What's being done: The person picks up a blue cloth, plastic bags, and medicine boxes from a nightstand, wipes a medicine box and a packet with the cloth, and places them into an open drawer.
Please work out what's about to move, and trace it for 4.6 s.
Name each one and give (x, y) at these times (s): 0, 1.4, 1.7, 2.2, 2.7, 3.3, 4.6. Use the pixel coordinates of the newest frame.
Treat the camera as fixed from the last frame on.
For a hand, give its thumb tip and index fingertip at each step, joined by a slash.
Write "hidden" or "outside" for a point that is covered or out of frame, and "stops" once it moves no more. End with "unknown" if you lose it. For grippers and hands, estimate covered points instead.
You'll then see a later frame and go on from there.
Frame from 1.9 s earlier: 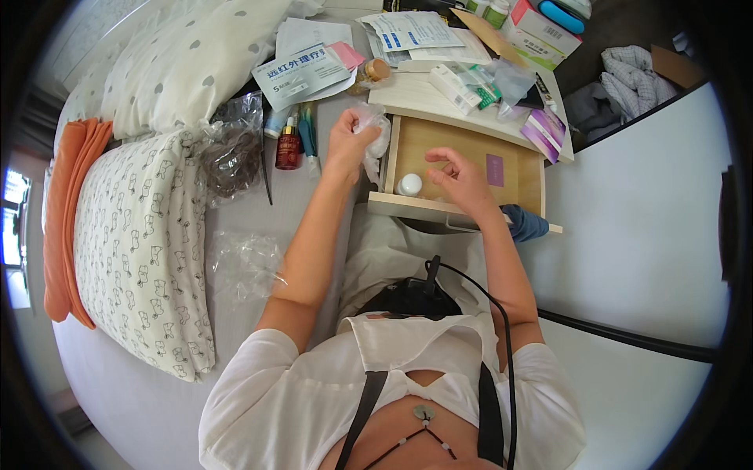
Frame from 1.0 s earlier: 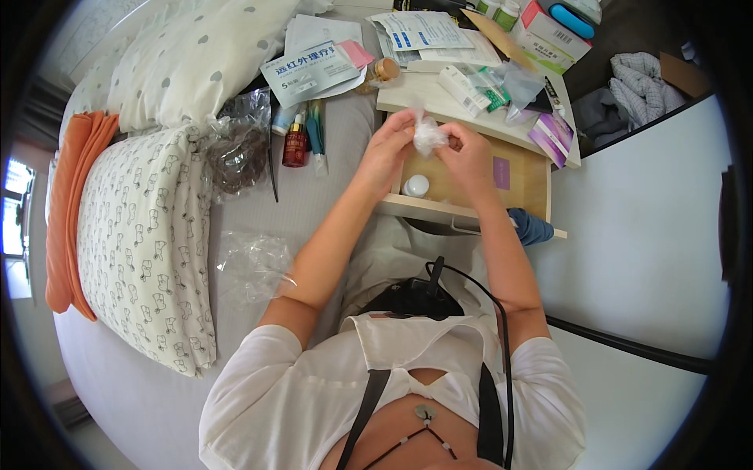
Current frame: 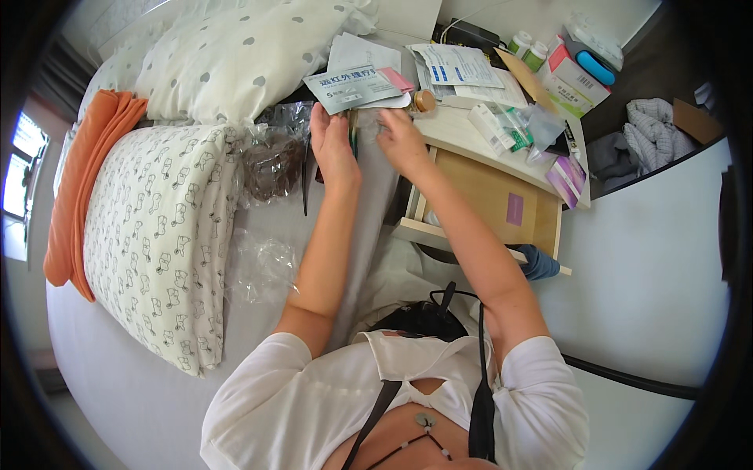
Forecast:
purple spouted drink pouch: (567, 179) (559, 171) (562, 176) (563, 173) (565, 179) (592, 185) (450, 159)
left hand: (336, 119)/(323, 101) (443, 166)/(452, 165) (447, 167)/(455, 164) (447, 168)/(455, 166) (448, 169)/(456, 166) (453, 174)/(461, 171) (423, 150)/(435, 145)
right hand: (380, 138)/(376, 112) (566, 191)/(556, 195) (570, 196)/(562, 200) (567, 189)/(564, 197) (569, 195)/(570, 201) (592, 216)/(594, 219) (534, 266)/(540, 250)

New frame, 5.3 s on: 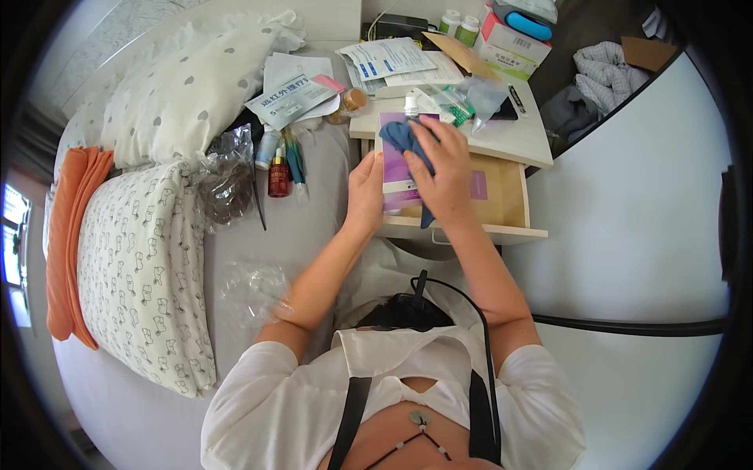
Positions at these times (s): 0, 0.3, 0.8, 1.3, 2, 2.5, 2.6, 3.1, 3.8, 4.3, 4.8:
purple spouted drink pouch: (402, 167) (398, 167) (376, 137) (396, 157) (384, 154) (382, 153) (385, 161) (379, 161) (411, 142) (449, 168) (469, 162)
blue cloth: (406, 143) (394, 148) (415, 212) (445, 204) (435, 187) (442, 153) (416, 140) (407, 173) (465, 238) (456, 242) (463, 229)
left hand: (380, 154)/(396, 153) (378, 154)/(391, 149) (353, 139)/(366, 131) (378, 148)/(392, 143) (420, 192)/(388, 127) (346, 148)/(397, 134) (357, 154)/(402, 142) (352, 153)/(394, 139) (408, 184)/(375, 116) (441, 216)/(431, 152) (440, 223)/(446, 204)
right hand: (412, 157)/(416, 132) (405, 165)/(399, 138) (426, 196)/(416, 177) (440, 161)/(446, 141) (435, 168)/(439, 149) (439, 132)/(455, 116) (414, 137)/(423, 117) (406, 157)/(403, 139) (464, 182)/(462, 181) (455, 185)/(452, 190) (481, 173)/(472, 175)

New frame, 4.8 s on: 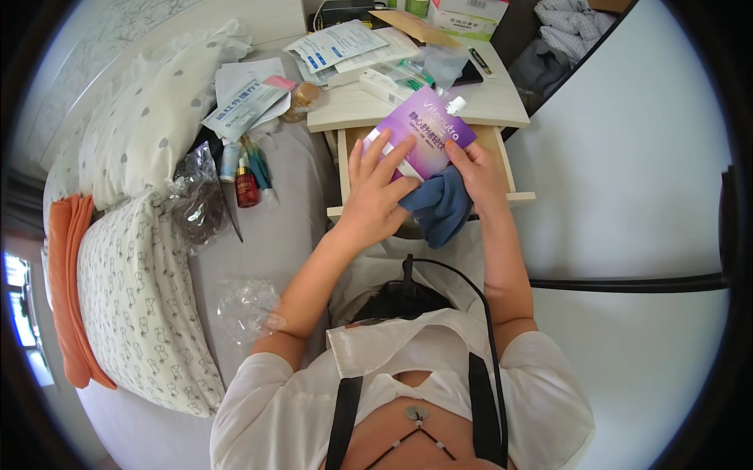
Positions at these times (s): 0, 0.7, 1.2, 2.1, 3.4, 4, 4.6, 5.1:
purple spouted drink pouch: (424, 134) (503, 145) (475, 167) (466, 168) (453, 178) stops
blue cloth: (440, 204) (405, 218) (398, 215) (395, 210) (248, 180) (264, 178) (279, 175) (284, 175)
white face mask box: (384, 51) (384, 51) (384, 51) (384, 51) (384, 46) (363, 19) (408, 20) outside
white packet with blue label: (338, 43) (338, 43) (338, 43) (338, 43) (338, 43) outside outside (337, 16)
left hand: (414, 203)/(415, 182) (394, 175)/(408, 177) (386, 175)/(399, 176) (381, 170)/(394, 175) (222, 146)/(224, 124) (234, 141)/(238, 122) (253, 137)/(260, 118) (263, 136)/(271, 119)
right hand: (449, 142)/(442, 146) (520, 144)/(518, 149) (490, 161)/(491, 163) (468, 155)/(466, 155) (348, 80)/(346, 73) (383, 27)/(385, 12) outside outside

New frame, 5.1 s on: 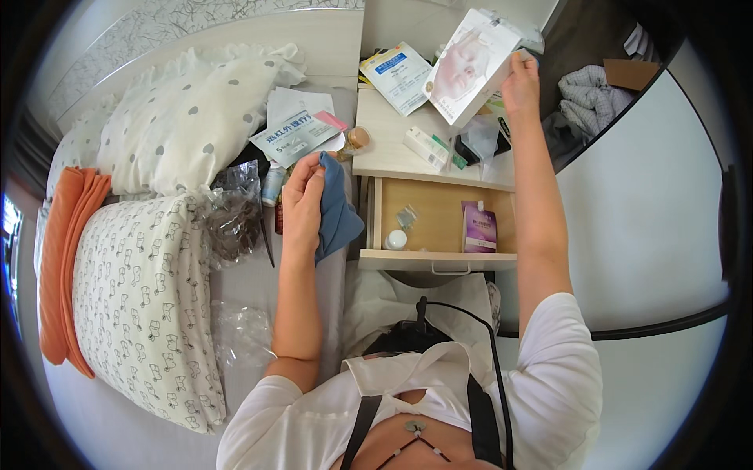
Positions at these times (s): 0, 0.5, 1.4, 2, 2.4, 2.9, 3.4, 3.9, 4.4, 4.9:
blue cloth: (335, 211) (364, 234) (388, 243) (416, 284) (515, 216) (430, 229) (535, 178) (462, 246) (471, 274) (463, 288)
white face mask box: (473, 67) (490, 151) (392, 142) (389, 148) (442, 182) (437, 177) (463, 203) (402, 158) (412, 198) (420, 205)
left hand: (322, 170)/(332, 156) (368, 185)/(373, 167) (396, 192)/(396, 177) (386, 185)/(385, 168) (413, 203)/(418, 190) (406, 202)/(413, 194) (421, 210)/(432, 200) (367, 182)/(381, 173) (412, 210)/(407, 189) (397, 198)/(395, 179)
right hand: (515, 55)/(515, 52) (547, 129)/(534, 113) (468, 220)/(455, 207) (442, 284)/(436, 261) (538, 194)/(553, 176) (433, 235)/(441, 201) (544, 161)/(545, 143) (453, 241)/(472, 194) (469, 238)/(443, 234) (454, 218)/(447, 208)

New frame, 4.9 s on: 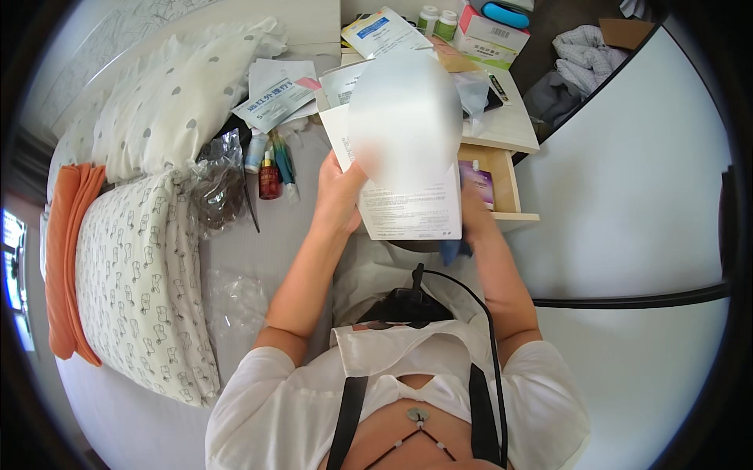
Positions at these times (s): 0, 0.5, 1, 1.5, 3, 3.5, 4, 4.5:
blue cloth: (454, 249) (439, 192) (440, 226) (422, 237) (412, 224) (413, 217) (414, 215) (425, 211)
white face mask box: (398, 159) (386, 150) (424, 150) (423, 150) (383, 169) stops
left hand: (369, 151)/(372, 135) (378, 152)/(367, 133) (395, 185)/(373, 138) (397, 207)/(349, 114) (340, 142)/(346, 125) (345, 142)/(350, 125) (343, 139)/(348, 138) (348, 143)/(350, 140)
right hand: (440, 175)/(434, 165) (431, 182)/(450, 142) (445, 187)/(451, 140) (424, 200)/(438, 162) (422, 188)/(437, 142) (427, 172)/(427, 151) (441, 171)/(445, 149) (437, 170)/(447, 142)

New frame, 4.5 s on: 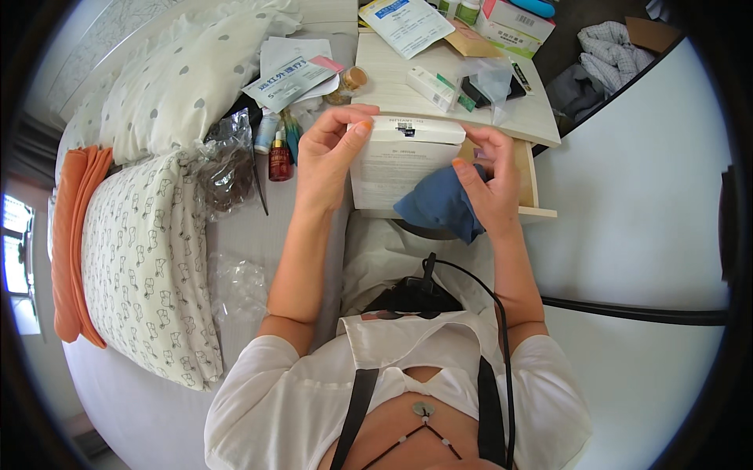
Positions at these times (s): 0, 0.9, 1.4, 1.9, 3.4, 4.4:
blue cloth: (444, 202) (428, 202) (427, 203) (463, 209) (467, 218) (379, 154)
white face mask box: (405, 160) (407, 155) (403, 156) (443, 163) (440, 96) (513, 155)
left hand: (366, 125)/(367, 122) (371, 132)/(373, 127) (377, 148)/(372, 141) (361, 137)/(391, 117) (418, 144)/(407, 132) (368, 148)/(380, 126)
right hand: (459, 159)/(471, 130) (458, 150)/(450, 133) (454, 154)/(446, 142) (507, 159)/(500, 147) (486, 155)/(472, 140) (565, 184)/(549, 185)

